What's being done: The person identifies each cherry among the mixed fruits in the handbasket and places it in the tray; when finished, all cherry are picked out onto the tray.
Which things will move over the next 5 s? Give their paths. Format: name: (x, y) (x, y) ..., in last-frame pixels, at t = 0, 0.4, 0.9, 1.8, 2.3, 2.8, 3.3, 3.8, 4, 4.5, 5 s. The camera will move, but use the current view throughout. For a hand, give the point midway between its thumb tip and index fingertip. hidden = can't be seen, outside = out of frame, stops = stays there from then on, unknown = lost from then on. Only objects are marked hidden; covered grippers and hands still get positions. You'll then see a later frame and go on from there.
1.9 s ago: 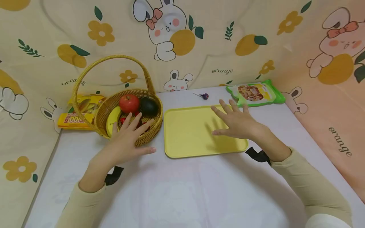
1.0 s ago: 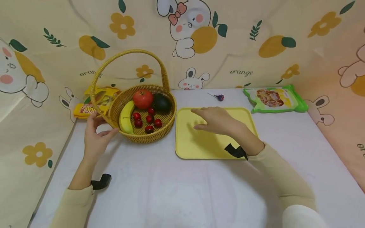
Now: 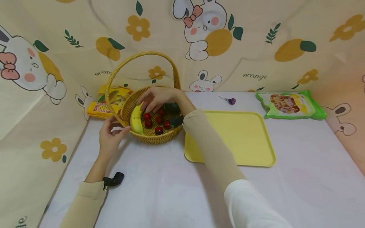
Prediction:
dark red cherry: (149, 124) (149, 124) (150, 127) (168, 96) (201, 111) (199, 117) stops
right hand: (145, 108) (148, 120) (153, 128) (169, 99) (202, 113) (201, 118) (201, 110) (159, 112) (155, 117) (155, 121) (158, 125)

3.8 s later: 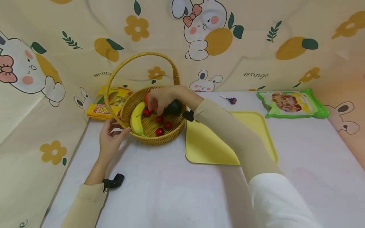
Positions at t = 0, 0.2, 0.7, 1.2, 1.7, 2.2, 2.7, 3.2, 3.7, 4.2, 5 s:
red cherry: (160, 119) (160, 119) (155, 122) (155, 122) (174, 102) (219, 115) (223, 119) stops
red cherry: (147, 112) (147, 112) (147, 112) (147, 112) (147, 112) (147, 112) (147, 112) (147, 112) (147, 112) (145, 119) (146, 122)
right hand: (159, 113) (155, 118) (155, 122) (158, 126) (175, 105) (222, 116) (225, 120) (157, 96) (143, 112) (147, 120) (150, 125)

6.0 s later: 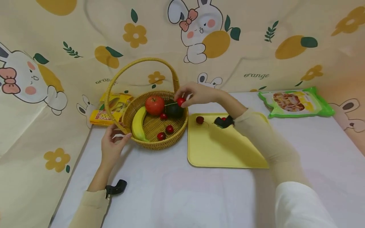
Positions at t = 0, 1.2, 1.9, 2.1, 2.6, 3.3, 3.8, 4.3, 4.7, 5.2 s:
red cherry: (181, 101) (248, 122) stops
red cherry: (164, 117) (164, 117) (164, 117) (164, 117) (164, 117) (164, 117) hidden hidden hidden (184, 115)
right hand: (182, 104) (248, 123) (159, 110) (152, 120) (155, 126) (157, 121) (160, 129) (163, 131) (158, 125) (185, 117)

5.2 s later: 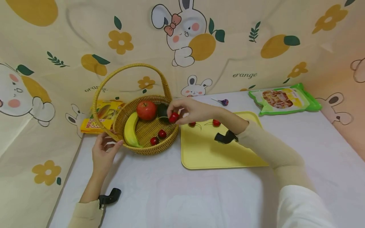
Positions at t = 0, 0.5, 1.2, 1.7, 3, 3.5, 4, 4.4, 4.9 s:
red cherry: (174, 118) (198, 140) (198, 144) stops
right hand: (175, 120) (200, 142) (201, 146) (195, 134) (152, 142) (155, 144) (149, 141) (154, 145) (155, 146)

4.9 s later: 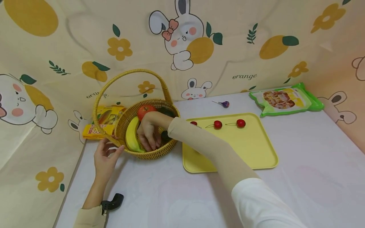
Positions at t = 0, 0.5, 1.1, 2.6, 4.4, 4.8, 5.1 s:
red cherry: (153, 146) (151, 145) (171, 126) (220, 142) stops
right hand: (156, 150) (155, 147) (170, 129) (164, 130) unknown

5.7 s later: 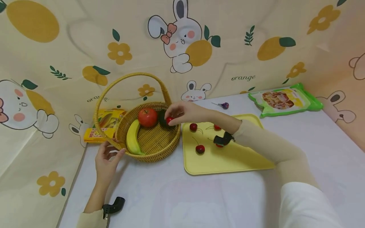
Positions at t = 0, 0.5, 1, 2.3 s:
red cherry: (170, 120) (229, 132) (239, 138) hidden
right hand: (172, 122) (229, 133) (240, 141) unknown

